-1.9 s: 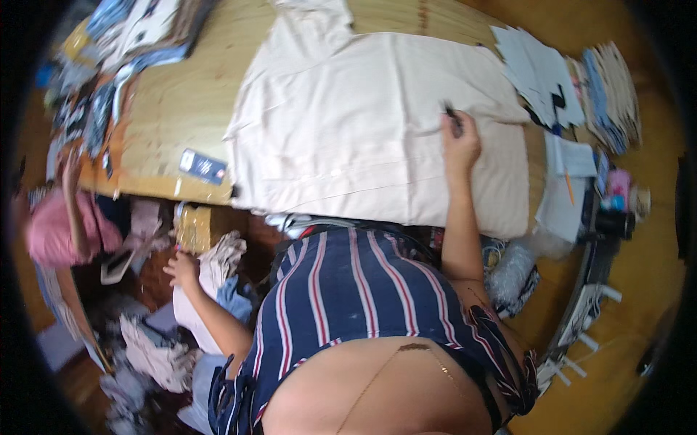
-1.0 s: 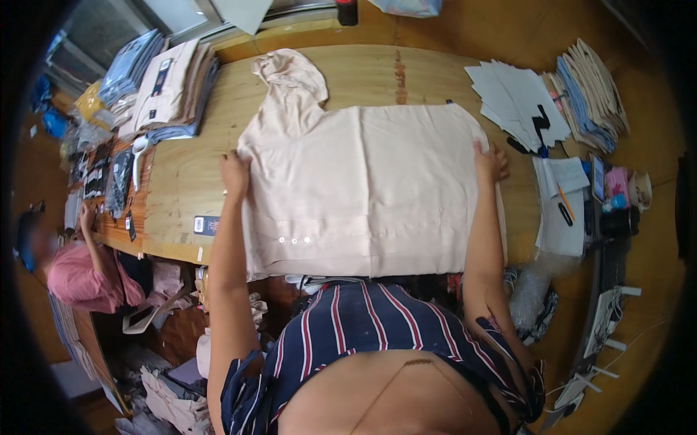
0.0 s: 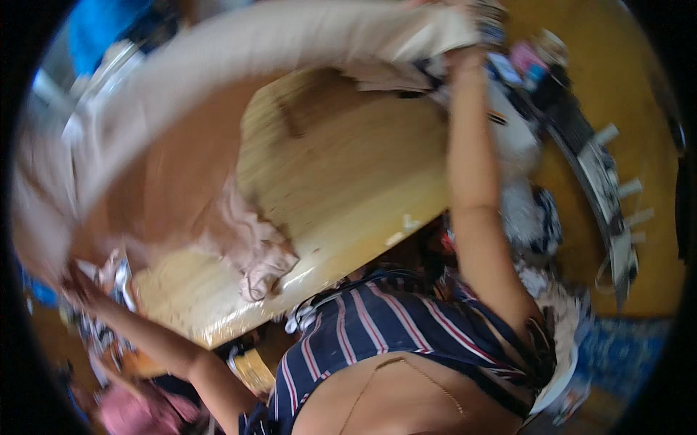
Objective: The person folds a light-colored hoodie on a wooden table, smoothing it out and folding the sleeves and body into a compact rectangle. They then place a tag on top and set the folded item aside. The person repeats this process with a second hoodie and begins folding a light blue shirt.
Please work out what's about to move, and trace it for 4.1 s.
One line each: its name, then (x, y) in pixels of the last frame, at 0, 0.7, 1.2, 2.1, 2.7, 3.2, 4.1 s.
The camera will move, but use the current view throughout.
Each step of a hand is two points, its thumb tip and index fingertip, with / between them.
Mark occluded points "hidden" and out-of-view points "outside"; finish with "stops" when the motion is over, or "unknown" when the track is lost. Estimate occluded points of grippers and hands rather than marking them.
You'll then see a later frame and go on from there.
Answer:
cream long-sleeved shirt: (207, 98) (310, 183) (348, 198) stops
left hand: (67, 265)/(59, 257) (211, 270)/(201, 262) (273, 180)/(265, 166) (394, 212)/(400, 185) (393, 216)/(398, 189) (395, 216)/(401, 188) (301, 283)/(274, 279)
right hand: (410, 10)/(402, 9) (414, 186)/(398, 179) (620, 341)/(625, 338) unknown

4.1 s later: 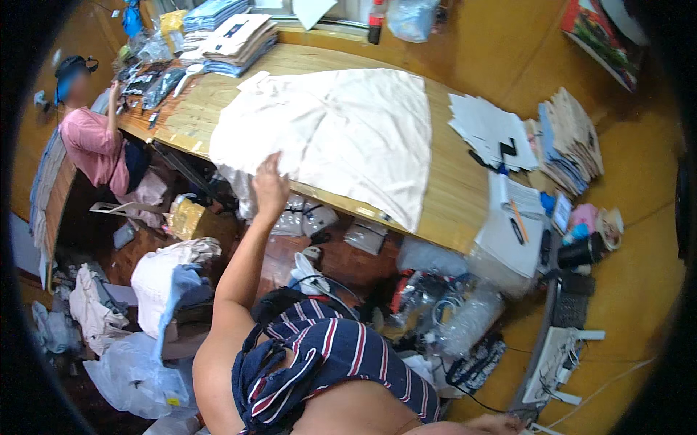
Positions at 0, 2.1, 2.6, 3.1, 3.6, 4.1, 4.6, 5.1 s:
cream long-sleeved shirt: (332, 136) (493, 135) (361, 64) outside (322, 143) (331, 144) stops
left hand: (286, 175)/(277, 151) (389, 89)/(390, 78) outside outside (221, 151)/(220, 137) (255, 121)/(252, 110) (263, 98)/(256, 98) (261, 94)/(258, 92)

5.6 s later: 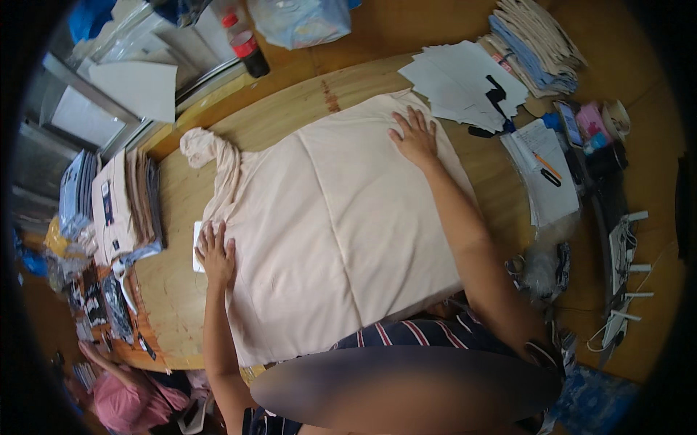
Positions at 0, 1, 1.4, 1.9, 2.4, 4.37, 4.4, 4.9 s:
cream long-sleeved shirt: (332, 234) (333, 249) (333, 249) (333, 249) (333, 249) (333, 259) stops
grey cardboard sheet: hidden (509, 29) (327, 164) (258, 256) (252, 269) (264, 292) (264, 295) (254, 316)
left hand: (223, 238)/(212, 222) (259, 339)/(241, 326) (243, 344)/(227, 340) (249, 330)/(232, 323) (260, 320)/(244, 310) (228, 299)/(219, 279) (233, 307)/(221, 284) (244, 317)/(227, 299)
right hand: (392, 128)/(399, 110) (548, 60)/(547, 55) (438, 105)/(432, 90) (293, 188)/(293, 184) (285, 202)/(287, 200) (485, 215)/(484, 209) (487, 222)/(486, 216) (285, 163)/(281, 149)

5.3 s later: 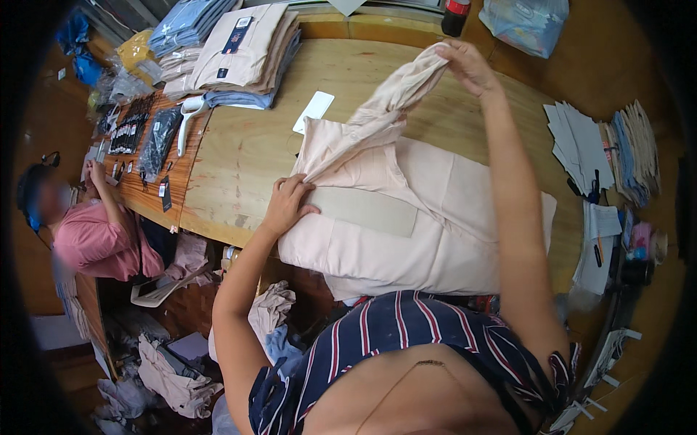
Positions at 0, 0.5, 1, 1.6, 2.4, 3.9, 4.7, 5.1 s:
cream long-sleeved shirt: (419, 217) (405, 218) (424, 218) (426, 221) (433, 205) (426, 207) (445, 227) (429, 217)
left hand: (319, 212)/(310, 187) (308, 202)/(298, 178) (327, 168)/(325, 132) (343, 167)/(341, 139) (352, 166)/(346, 139) (315, 273)/(309, 258) (301, 196)/(308, 180) (290, 173)/(286, 165)
right hand: (432, 52)/(425, 55) (395, 253)/(359, 238) (493, 189)/(498, 190) (520, 215)/(534, 206) (500, 151)/(503, 146) (541, 275)/(540, 254) (566, 227)/(566, 223) (541, 203)/(552, 192)

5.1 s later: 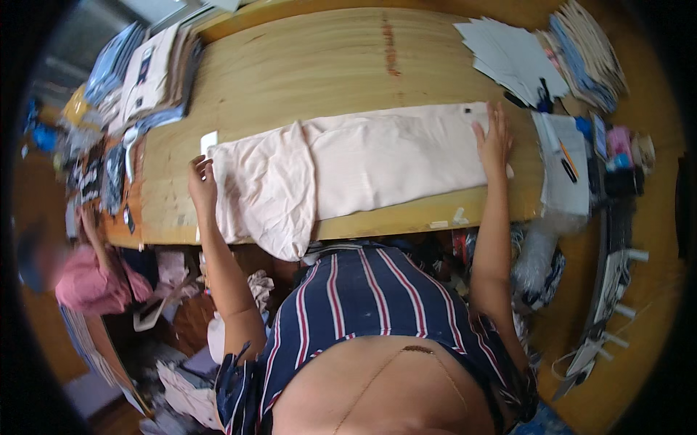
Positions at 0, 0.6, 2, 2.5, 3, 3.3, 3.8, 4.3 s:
cream long-sleeved shirt: (348, 169) (336, 166) (328, 164) (334, 167) (355, 160) (357, 163) (358, 164) (336, 167)
left hand: (209, 164)/(205, 158) (228, 212)/(225, 204) (286, 239)/(286, 236) (235, 191)/(218, 173) (234, 208)/(226, 180) (352, 177)/(346, 144) (418, 174)/(424, 146) (403, 171)/(405, 143)
right hand: (480, 126)/(490, 112) (291, 153)/(287, 149) (321, 41)/(320, 32) (434, 115)/(434, 111) (452, 152)/(451, 148) (451, 156)/(451, 139) (483, 151)/(493, 143) (433, 190)/(428, 171)

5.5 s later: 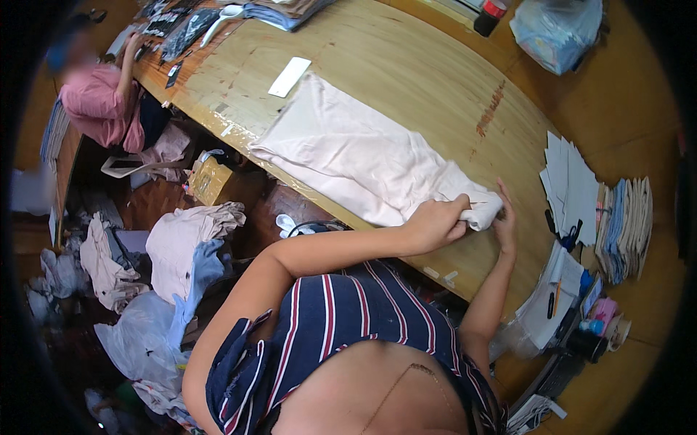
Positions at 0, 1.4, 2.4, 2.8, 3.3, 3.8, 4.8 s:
cream long-sleeved shirt: (365, 158) (370, 179) (368, 180) (380, 152) (387, 158) (396, 160) (394, 155)
navy and white hang tag: (290, 76) (290, 76) (290, 76) (344, 99) (423, 143) (414, 197) (398, 146)
left hand: (457, 224)/(456, 213) (335, 107)/(337, 106) (345, 117)/(326, 110) (357, 83)/(344, 75) (329, 199)/(332, 192) (408, 174)/(415, 146) (364, 191)/(334, 160)
right hand: (493, 207)/(494, 190) (430, 134)/(427, 130) (417, 130)/(434, 128) (443, 98)/(458, 97) (435, 224)/(427, 214) (441, 192)/(426, 180) (431, 189)/(436, 183)

